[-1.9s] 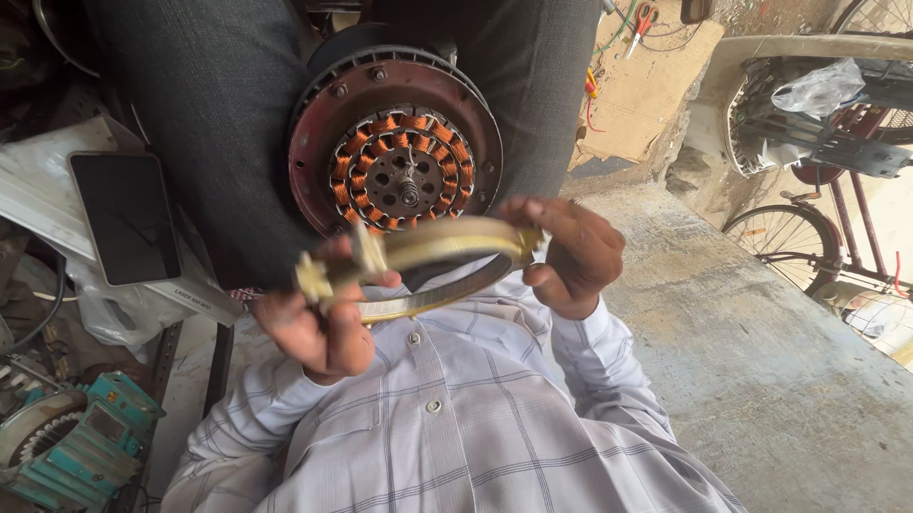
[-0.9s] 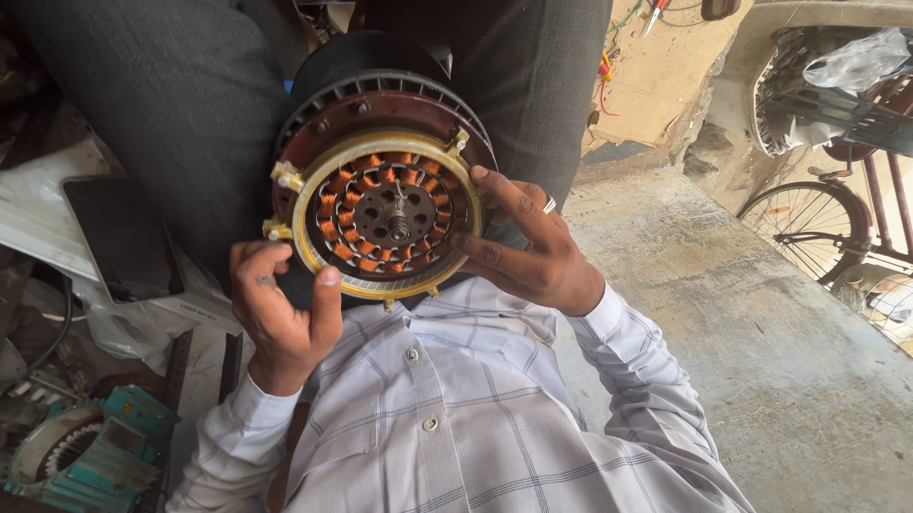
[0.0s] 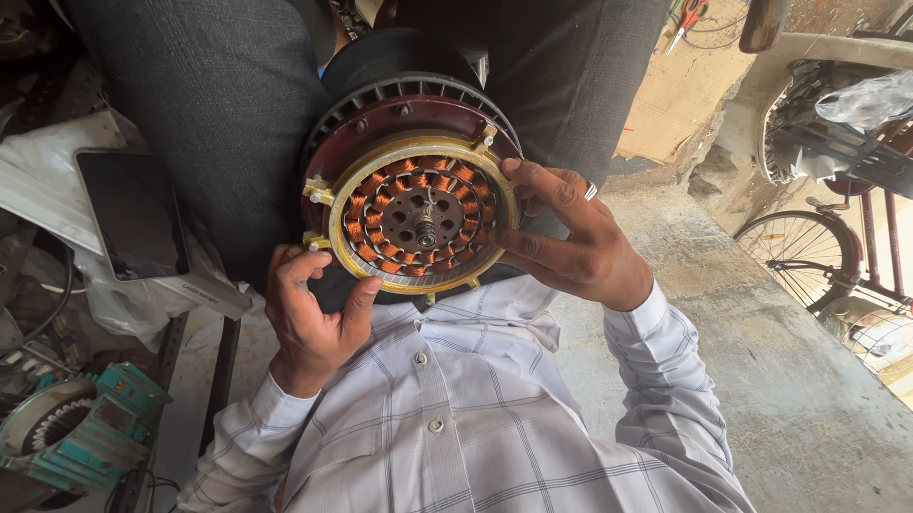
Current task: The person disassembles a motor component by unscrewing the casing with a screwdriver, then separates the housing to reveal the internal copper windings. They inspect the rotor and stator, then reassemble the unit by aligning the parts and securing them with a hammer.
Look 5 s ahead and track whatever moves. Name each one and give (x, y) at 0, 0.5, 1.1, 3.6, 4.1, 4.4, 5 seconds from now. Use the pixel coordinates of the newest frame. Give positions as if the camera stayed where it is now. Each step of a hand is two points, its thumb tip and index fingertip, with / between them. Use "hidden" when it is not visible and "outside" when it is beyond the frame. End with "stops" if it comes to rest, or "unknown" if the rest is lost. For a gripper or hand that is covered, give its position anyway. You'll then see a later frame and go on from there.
brass-coloured rotor ring with lugs: (422, 214) (422, 211) (415, 209) (421, 207) (431, 210) (430, 236) (431, 237)
maroon motor housing with copper-wound stator: (414, 192) (414, 192) (414, 192) (421, 205) (434, 208) (431, 234) (427, 235)
short steel pipe: hidden hidden hidden (728, 140) (499, 257) (518, 243) (549, 224)
left hand: (382, 281)/(327, 256) (380, 274)/(332, 250) (326, 272)/(294, 262) (408, 259)/(348, 137) (417, 250)/(371, 145) (422, 270)/(364, 148) (432, 330)/(409, 274)
right hand: (492, 258)/(490, 232) (491, 257)/(489, 233) (545, 242)/(571, 210) (644, 147)/(705, 104) (474, 261)/(510, 233) (492, 250)/(526, 228) (535, 243)/(562, 192)

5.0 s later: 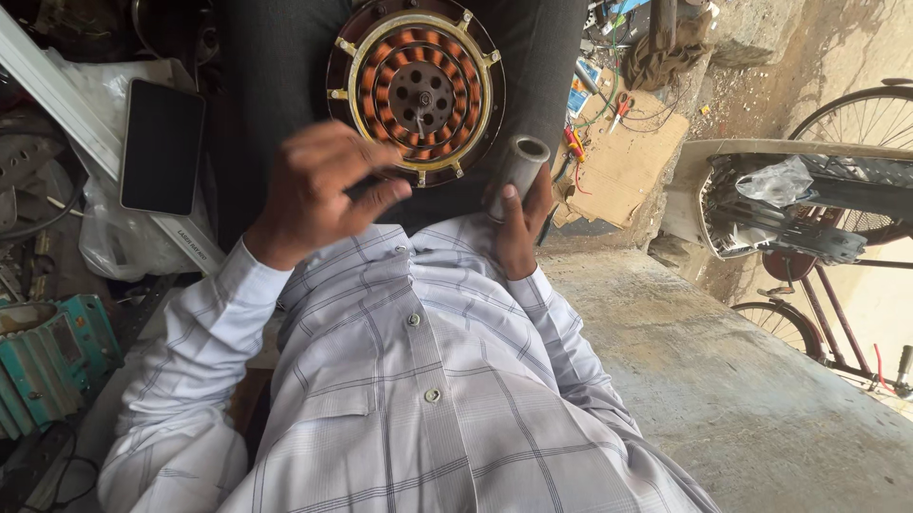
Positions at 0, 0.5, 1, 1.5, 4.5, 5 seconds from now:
brass-coloured rotor ring with lugs: (419, 91) (416, 101) (422, 99) (433, 91) (426, 72) (426, 72)
short steel pipe: (519, 174) (528, 67) (522, 49) outside hidden hidden
left hand: (415, 189)/(397, 148) (431, 194)/(375, 41) (440, 188)/(386, 37) (452, 184)/(379, 23) outside unknown
right hand: (508, 186)/(528, 150) (524, 98)/(549, 46) (526, 72)/(551, 16) (497, 9)/outside outside (186, 348)/(199, 342)

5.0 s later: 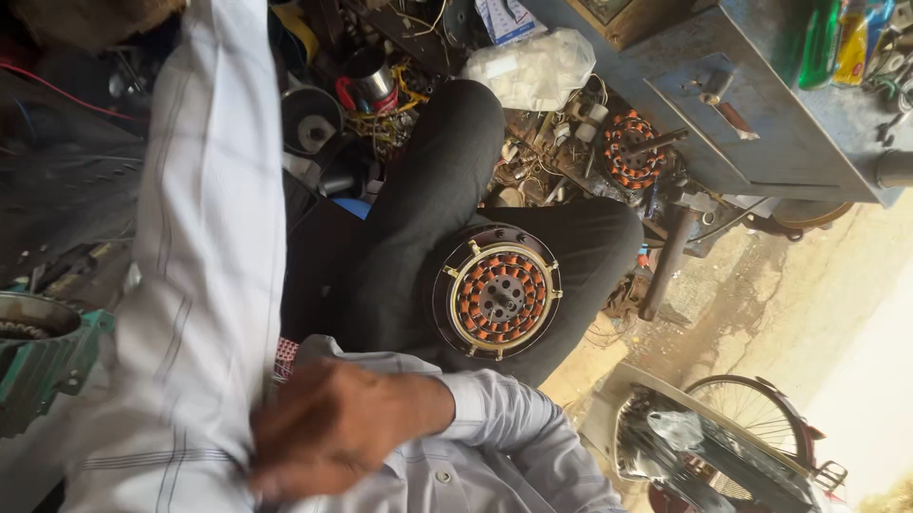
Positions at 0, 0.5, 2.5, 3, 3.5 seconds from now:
right hand: (268, 486)/(264, 473) (590, 202)/(593, 210) (678, 238)/(688, 232) (657, 202)/(658, 193) (632, 195)/(629, 190)

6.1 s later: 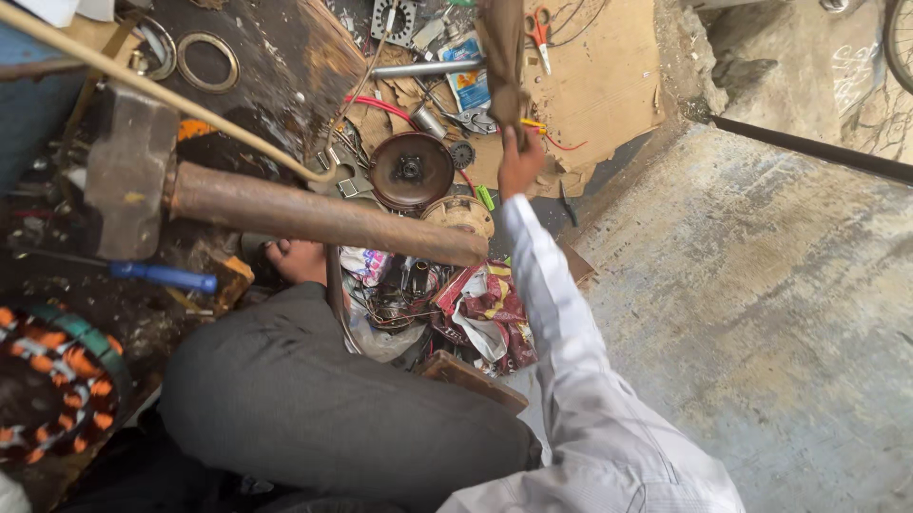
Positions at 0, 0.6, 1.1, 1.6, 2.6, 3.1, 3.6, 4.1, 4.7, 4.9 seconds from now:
large brown rag: (504, 64) (669, 204) (781, 283) (894, 290) (571, 221) (572, 230) (573, 231) (577, 238) (568, 239) (570, 244)
left hand: (236, 498)/(233, 481) outside (635, 512)/(655, 473) (578, 375)/(583, 339) (602, 377)/(609, 382) (600, 365)/(580, 344) (622, 407)/(626, 398) (644, 416)/(627, 394) (636, 400)/(622, 378) (639, 408)/(627, 388)
right hand: (511, 113)/(515, 113) (848, 470)/(882, 460) outside outside (584, 386)/(590, 354) (649, 388)/(653, 393) (633, 387)/(629, 382) (653, 385)/(646, 377) (629, 381)/(624, 368) (637, 394)/(630, 383)

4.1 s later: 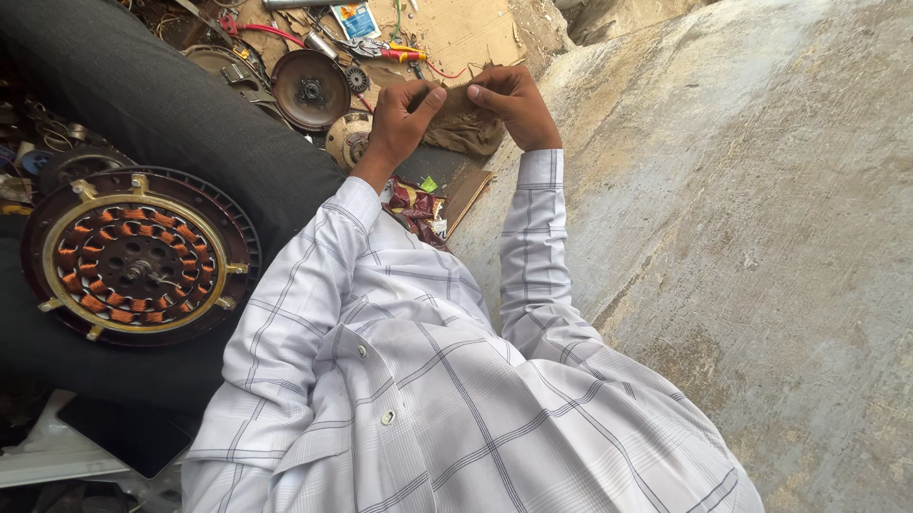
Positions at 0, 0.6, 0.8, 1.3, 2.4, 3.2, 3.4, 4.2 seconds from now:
large brown rag: (461, 125) (455, 130) (456, 131) (439, 122) (466, 115) stops
small strip of brown cloth: hidden hidden hidden hidden (308, 159) (7, 363) (30, 368) (193, 318)
left hand: (449, 87)/(446, 95) (447, 87)/(443, 90) (447, 85)/(445, 91) (423, 56)/(433, 72) (280, 145)/(285, 154) outside outside (189, 323)/(155, 330)
right hand: (465, 86)/(463, 87) (447, 89)/(445, 87) (447, 83)/(444, 82) (422, 65)/(420, 67) (331, 173)/(304, 115) (285, 292)/(300, 272) (467, 0)/(461, 10) (189, 306)/(205, 309)

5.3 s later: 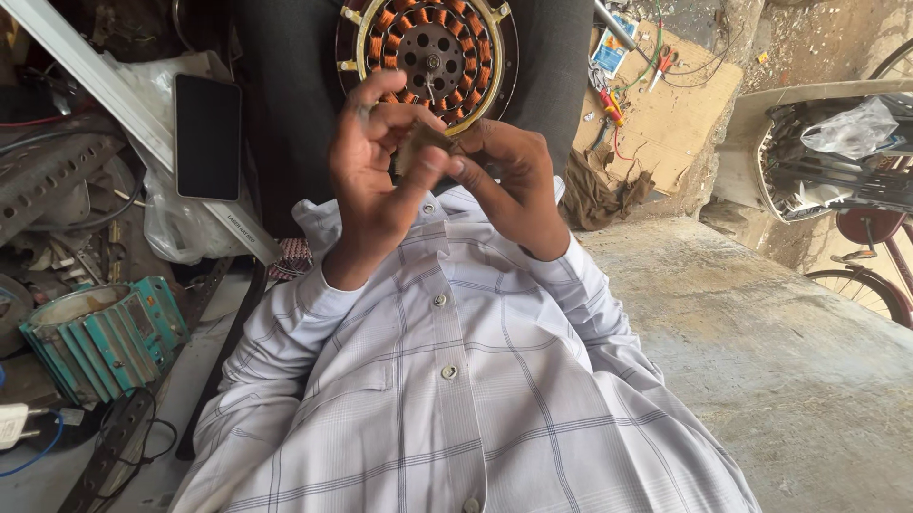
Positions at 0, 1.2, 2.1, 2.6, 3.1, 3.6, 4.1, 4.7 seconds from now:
small strip of brown cloth: (425, 148) (450, 144) (484, 125) (476, 139) (458, 145) (459, 144) (450, 102) (442, 116)
left hand: (434, 151)/(401, 101) (448, 156)/(427, 127) (495, 136)/(479, 97) (455, 149)/(442, 85) (449, 150)/(435, 103) (459, 167)/(451, 136) (440, 120)/(430, 96) (442, 130)/(439, 111)
right hand: (445, 158)/(449, 157) (471, 169)/(471, 163) (576, 165)/(602, 108) (495, 142)/(493, 157) (472, 166)/(480, 120) (468, 166)/(474, 143) (456, 127)/(464, 104) (453, 140)/(453, 122)

